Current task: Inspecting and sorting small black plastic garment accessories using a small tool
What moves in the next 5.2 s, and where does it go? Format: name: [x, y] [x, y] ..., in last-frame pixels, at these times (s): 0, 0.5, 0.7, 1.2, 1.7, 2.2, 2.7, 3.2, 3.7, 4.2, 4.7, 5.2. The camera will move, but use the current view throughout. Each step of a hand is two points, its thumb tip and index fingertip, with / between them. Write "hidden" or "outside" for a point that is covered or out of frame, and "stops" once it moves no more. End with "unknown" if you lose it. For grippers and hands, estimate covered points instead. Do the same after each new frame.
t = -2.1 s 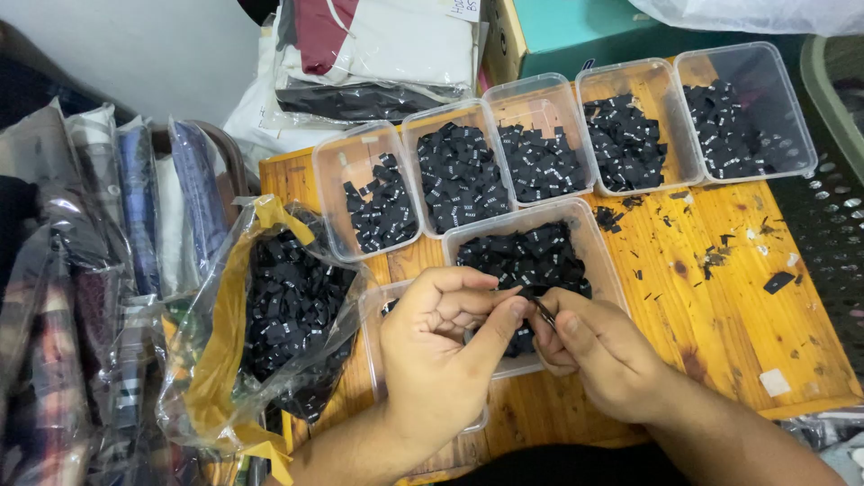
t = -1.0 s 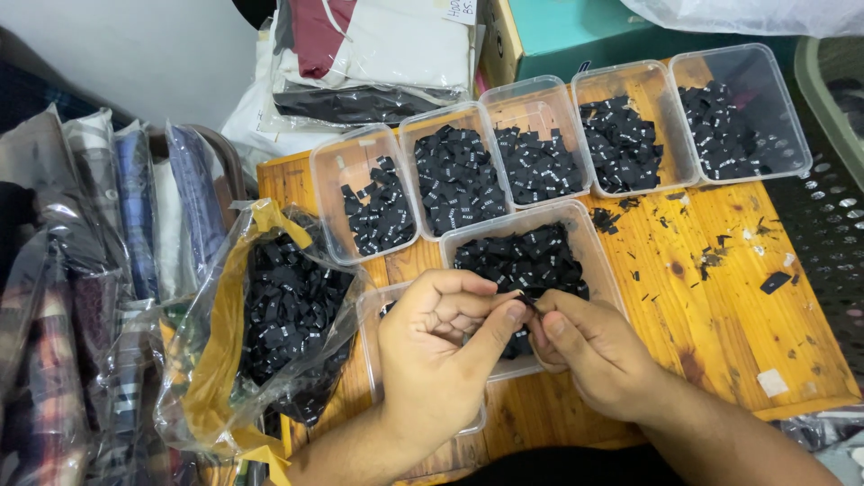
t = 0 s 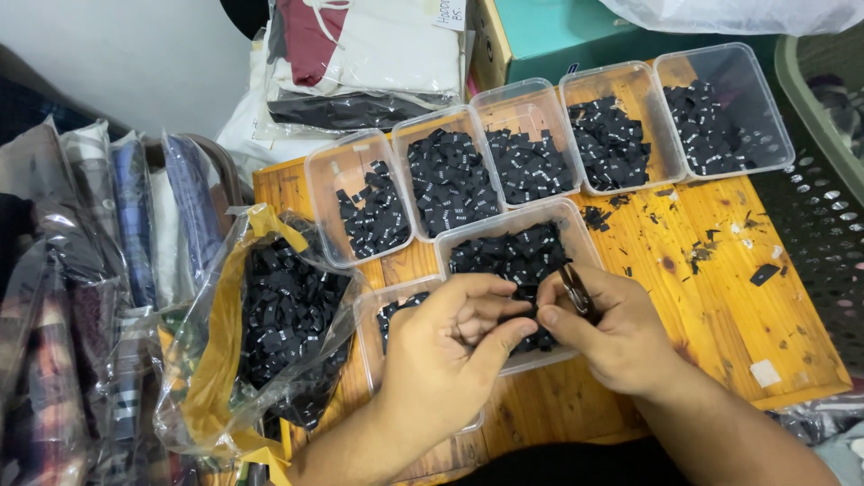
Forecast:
small black thread snips: [578, 293] [639, 232] [687, 181] [669, 187] [505, 326] [492, 326] [529, 283] [578, 300] [573, 317] [582, 316] [609, 334] [549, 279]
small black size label: [535, 315] [581, 246] hidden hidden hidden hidden hidden hidden hidden hidden hidden hidden
small black size label: hidden hidden hidden hidden hidden hidden [503, 297] [515, 303] [518, 303] [539, 315] [535, 321] hidden
left hand: [531, 326]/[514, 293] [486, 300]/[484, 285] [482, 302]/[480, 287] [468, 296]/[468, 278] [432, 279]/[437, 277] [412, 292]/[417, 288] [423, 287]/[428, 288] [503, 311]/[512, 287] [502, 328]/[515, 292] [507, 335]/[518, 328] [519, 345]/[522, 326] [468, 311]/[471, 291]
right hand: [542, 311]/[547, 318] [603, 246]/[609, 263] [650, 185]/[655, 200] [632, 184]/[634, 191] [503, 343]/[500, 324] [491, 346]/[479, 325] [505, 294]/[497, 301] [528, 314]/[517, 289] [529, 338]/[529, 288] [554, 336]/[545, 312] [549, 332]/[552, 329] [537, 284]/[524, 269]

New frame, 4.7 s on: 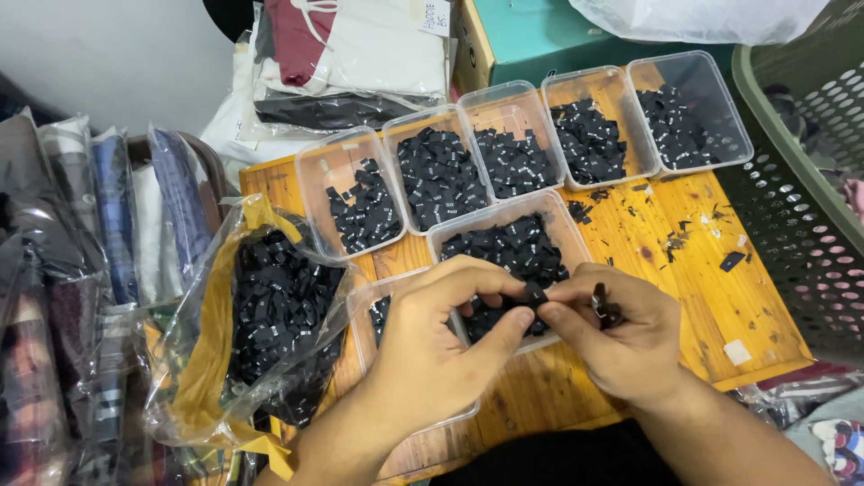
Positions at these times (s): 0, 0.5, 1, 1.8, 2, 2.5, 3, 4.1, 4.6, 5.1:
small black thread snips: [602, 305] [541, 261] [533, 260] [521, 258] [518, 257] [522, 276] [551, 246] [575, 256] [537, 279] [504, 298]
left hand: [523, 312]/[525, 294] [476, 278]/[479, 259] [443, 270]/[446, 254] [455, 270]/[458, 256] [453, 271]/[456, 255] [457, 272]/[459, 258] [495, 288]/[496, 260] [488, 278]/[485, 253] [437, 287]/[440, 281] [425, 276]/[430, 273]
right hand: [546, 306]/[549, 304] [530, 267]/[518, 253] [491, 343]/[482, 275] [511, 267]/[502, 233] [511, 270]/[501, 257] [518, 292]/[508, 277] [515, 279]/[523, 282] [550, 274]/[543, 243] [506, 299]/[510, 277] [510, 306]/[499, 292]

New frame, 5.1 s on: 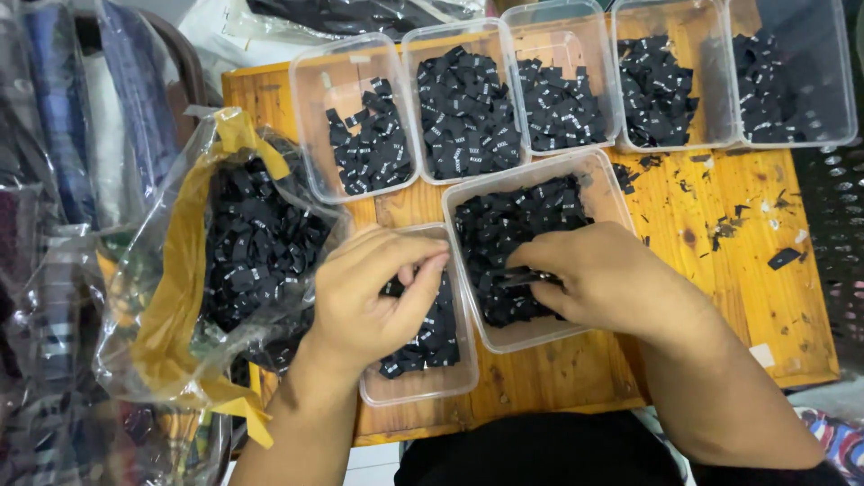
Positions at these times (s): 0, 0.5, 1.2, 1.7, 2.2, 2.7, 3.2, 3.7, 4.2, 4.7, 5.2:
small black thread snips: [524, 275] [549, 268] [620, 227] [651, 224] [630, 218] [581, 272] stops
small black size label: hidden hidden [556, 259] [567, 252] [554, 238] [574, 252] stops
left hand: [441, 250]/[449, 248] [454, 243]/[462, 242] [528, 293]/[528, 277] [572, 265]/[580, 242] [554, 249]/[554, 241] [570, 271]/[568, 259] [567, 272]/[568, 264] [568, 264]/[571, 262] [566, 265]/[566, 258] stops
right hand: [530, 286]/[519, 267] [536, 274]/[526, 271] [568, 258]/[573, 257] [575, 251]/[580, 234] [658, 236]/[589, 201] [591, 295]/[584, 273] [585, 299]/[576, 274] stops

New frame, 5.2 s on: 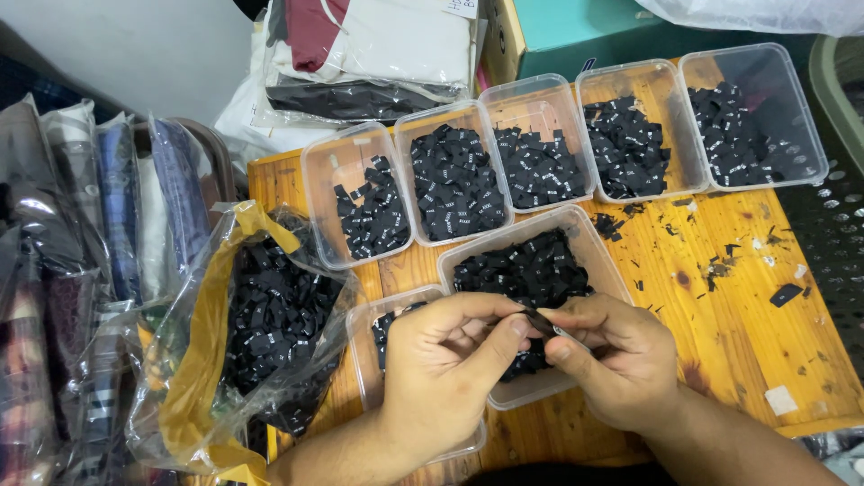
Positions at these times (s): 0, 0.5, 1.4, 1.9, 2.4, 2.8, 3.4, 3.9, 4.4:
small black thread snips: [551, 327] [552, 327] [558, 334] [557, 335] [557, 333] [571, 304] [591, 286] [591, 324] [578, 323]
left hand: [520, 324]/[522, 313] [524, 325]/[525, 321] [529, 328]/[530, 324] [527, 329]/[526, 336] [527, 331]/[527, 330] [525, 324]/[533, 304] [501, 316]/[533, 306] [515, 321]/[527, 308] [502, 313]/[513, 300]
right hand: [556, 348]/[551, 322] [552, 346]/[553, 326] [554, 350]/[551, 322] [551, 348]/[550, 324] [551, 350]/[548, 324] [579, 331]/[574, 303] [602, 308]/[581, 279] [581, 345]/[582, 298] [565, 340]/[561, 298]

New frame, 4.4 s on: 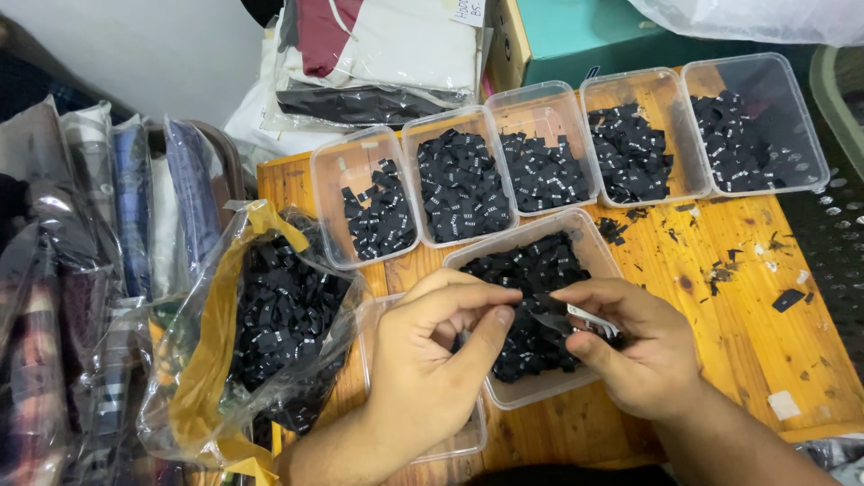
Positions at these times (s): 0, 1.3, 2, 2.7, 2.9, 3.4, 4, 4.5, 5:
small black thread snips: [582, 321] [569, 333] [570, 334] [570, 337] [569, 337] [575, 334] [616, 274] [615, 280] [620, 259]
small black size label: [518, 304] [520, 314] [522, 315] [524, 320] [523, 320] [528, 318] [538, 320] hidden hidden
left hand: [508, 309]/[519, 296] [519, 324]/[520, 318] [519, 324]/[523, 322] [524, 329]/[527, 330] [526, 331]/[525, 331] [527, 331]/[526, 331] [524, 322]/[535, 309] [509, 320]/[536, 347] [371, 239]/[385, 233]
right hand: [570, 338]/[565, 298] [562, 347]/[558, 317] [562, 348]/[559, 318] [562, 352]/[559, 322] [563, 354]/[559, 320] [567, 345]/[563, 318] [627, 296]/[623, 280] [605, 301]/[602, 263] [621, 284]/[615, 249]

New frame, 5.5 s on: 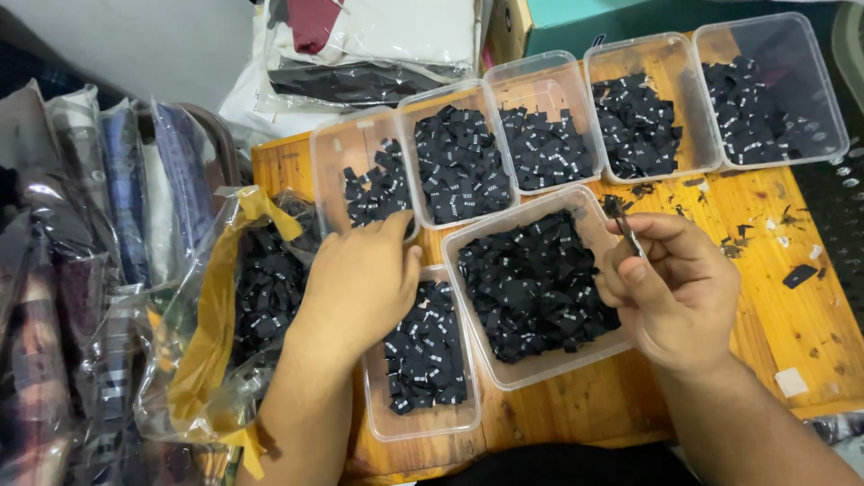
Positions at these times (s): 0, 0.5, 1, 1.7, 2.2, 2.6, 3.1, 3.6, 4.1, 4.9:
small black thread snips: [629, 236] [616, 249] [617, 247] [638, 232] [589, 279] [525, 308] [498, 285] [528, 278] [578, 272] [557, 274]
clear plastic tub of black labels: [365, 175] [363, 180] [344, 185] [363, 196] stops
small black size label: hidden hidden hidden hidden hidden hidden hidden [497, 291] [522, 280] [490, 279]
left hand: [412, 249]/[405, 238] [378, 262]/[388, 260] [305, 284]/[327, 234] [366, 296]/[379, 252] [422, 326]/[413, 318] [409, 316]/[408, 310] [401, 315]/[405, 315] [415, 316]/[419, 317] [509, 289]/[509, 286] [482, 289]/[488, 280]
right hand: [631, 264]/[628, 227] [592, 263]/[599, 227] [595, 256]/[608, 221] [610, 236]/[626, 206] [565, 298]/[552, 278] [537, 314]/[498, 281] [486, 302]/[504, 280] [497, 301]/[500, 293] [526, 291]/[529, 289] [559, 292]/[549, 260]

